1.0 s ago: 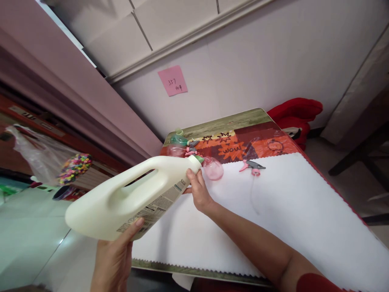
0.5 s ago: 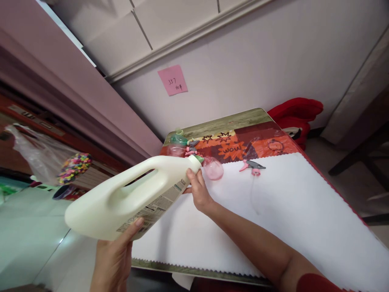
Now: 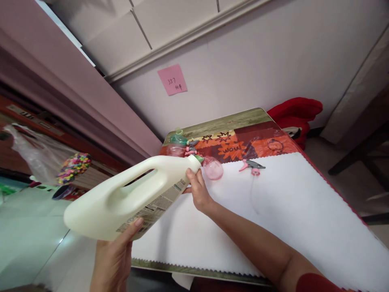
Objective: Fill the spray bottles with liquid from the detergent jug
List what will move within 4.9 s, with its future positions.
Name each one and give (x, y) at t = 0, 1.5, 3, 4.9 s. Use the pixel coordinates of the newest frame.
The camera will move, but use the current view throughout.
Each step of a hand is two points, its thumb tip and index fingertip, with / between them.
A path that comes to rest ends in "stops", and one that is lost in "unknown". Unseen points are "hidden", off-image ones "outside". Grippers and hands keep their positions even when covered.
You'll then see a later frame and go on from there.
white detergent jug: (137, 200) (154, 192) (164, 185) (152, 191)
pink translucent bottle: (213, 169) (213, 169) (213, 169) (206, 177)
grey and pink spray head: (254, 167) (254, 167) (254, 167) (278, 164)
left hand: (142, 214)/(129, 201) (153, 215)/(158, 200) (152, 192)/(151, 191) (213, 191)/(199, 177)
right hand: (187, 169)/(187, 165) (159, 208)/(172, 176) (288, 180)/(290, 181) (278, 166)/(275, 171)

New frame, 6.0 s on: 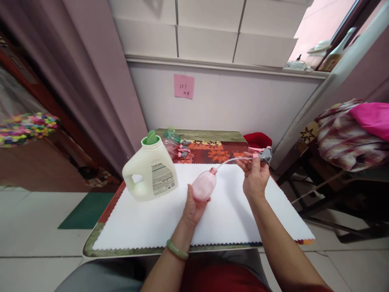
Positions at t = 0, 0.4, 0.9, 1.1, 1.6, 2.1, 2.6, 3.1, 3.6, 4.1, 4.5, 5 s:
grey and pink spray head: (264, 155) (230, 160) (222, 163) (222, 161) (221, 162) (222, 162) (223, 162) (223, 163) (228, 165) (224, 161) (225, 160) (222, 160)
left hand: (190, 183)/(202, 179) (190, 183)/(203, 180) (191, 182)/(206, 182) (190, 183)/(208, 183) (191, 182)/(208, 183) (192, 182)/(208, 184) (193, 182)/(207, 183) (196, 183)/(205, 182) (214, 198)/(205, 182) (199, 185)/(212, 190) (213, 193)/(203, 181) (200, 184)/(207, 183)
right hand: (256, 155)/(255, 153) (224, 167)/(225, 162) (218, 168)/(215, 166) (218, 167)/(215, 165) (218, 170)/(215, 168) (217, 169)/(217, 166) (218, 170)/(216, 167) (218, 172)/(217, 169) (218, 169)/(223, 172) (219, 168)/(218, 168) (219, 169)/(219, 167) (219, 169)/(216, 168)

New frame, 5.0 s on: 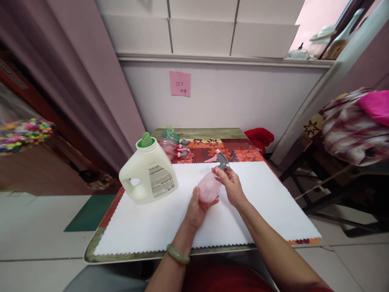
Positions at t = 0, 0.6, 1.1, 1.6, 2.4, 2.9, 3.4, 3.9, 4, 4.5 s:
grey and pink spray head: (222, 160) (223, 164) (227, 165) (224, 164) (223, 163) (223, 164) (225, 165) (223, 166) (222, 164) (227, 167)
left hand: (199, 186)/(208, 184) (215, 202)/(201, 188) (216, 203)/(203, 189) (213, 200)/(202, 188) (196, 188)/(212, 190) (193, 186)/(212, 191) (210, 197)/(199, 186) (189, 187)/(208, 186) (190, 188)/(210, 193) (215, 202)/(197, 187)
right hand: (219, 170)/(216, 168) (214, 172)/(221, 173) (217, 170)/(218, 172) (223, 169)/(214, 167) (224, 169)/(216, 170) (220, 173)/(214, 172) (220, 171)/(216, 172) (216, 172)/(215, 170) (215, 172)/(214, 170) (216, 171)/(221, 175)

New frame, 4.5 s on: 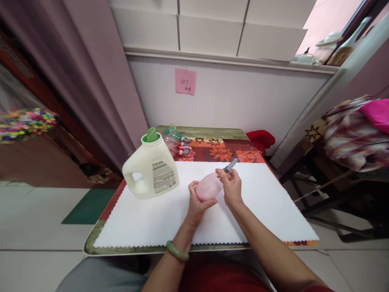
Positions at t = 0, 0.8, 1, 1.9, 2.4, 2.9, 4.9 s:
pink translucent bottle: (208, 187) (208, 188) (210, 189) (211, 193) (209, 189) (209, 193) (250, 146)
grey and pink spray head: (230, 165) (223, 162) (227, 164) (231, 167) (233, 167) (226, 170) (254, 132)
left hand: (216, 200)/(198, 185) (195, 184)/(207, 184) (209, 195)/(201, 184) (199, 185)/(213, 187) (212, 197)/(205, 182) (203, 188)/(212, 185) (216, 189)/(215, 188)
right hand: (219, 169)/(223, 173) (216, 170)/(216, 168) (217, 170)/(221, 171) (218, 170)/(217, 178) (220, 166)/(221, 172) (214, 170)/(211, 171) (238, 148)/(241, 146)

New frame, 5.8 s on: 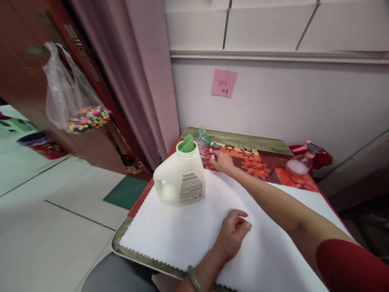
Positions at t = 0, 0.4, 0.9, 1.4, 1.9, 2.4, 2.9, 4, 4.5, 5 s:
pink translucent bottle: (204, 156) (243, 186) (238, 210) (247, 223) (243, 216) (246, 213) (247, 215) (251, 221) (246, 208) (251, 206)
grey and pink spray head: (213, 157) (266, 165) (254, 178) (280, 195) (281, 196) (286, 197) (287, 196) (344, 193) (302, 181) (306, 194)
left hand: (251, 224)/(248, 219) (229, 206)/(228, 195) (227, 207)/(233, 203) (232, 212)/(238, 208) (239, 217)/(232, 203) (240, 219)/(231, 198) (245, 225)/(233, 196) (229, 208)/(245, 217) (240, 219)/(237, 207) (257, 224)/(242, 203)
right hand: (212, 160)/(212, 156) (255, 172)/(258, 172) (276, 184)/(271, 178) (260, 186)/(254, 194) (263, 182)/(254, 193) (267, 181)/(260, 188) (271, 181)/(260, 188) (323, 167)/(300, 183) (293, 177)/(307, 181) (307, 193)/(312, 190)

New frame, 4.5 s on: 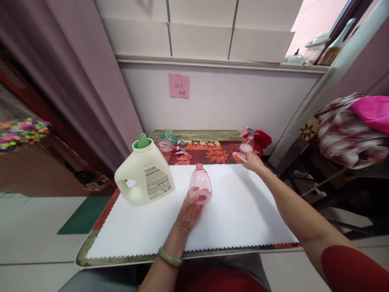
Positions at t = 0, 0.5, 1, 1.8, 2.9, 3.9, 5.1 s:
white detergent jug: (146, 175) (146, 175) (146, 175) (146, 175) (161, 168) (161, 172) (159, 173)
pink translucent bottle: (201, 186) (204, 185) (208, 164) (208, 168) stops
grey and pink spray head: (241, 157) (247, 167) (242, 168) stops
left hand: (197, 195)/(198, 189) (211, 196)/(201, 185) (217, 172)/(203, 165) (143, 208)/(132, 210) (121, 188)/(141, 174) (134, 196)/(131, 180) (154, 186)/(136, 176)
right hand: (237, 157)/(246, 157) (249, 166)/(252, 163) (237, 174)/(236, 172) (171, 175)/(179, 156) (175, 167)/(180, 150) (194, 147)/(188, 144) (198, 162)/(195, 161)

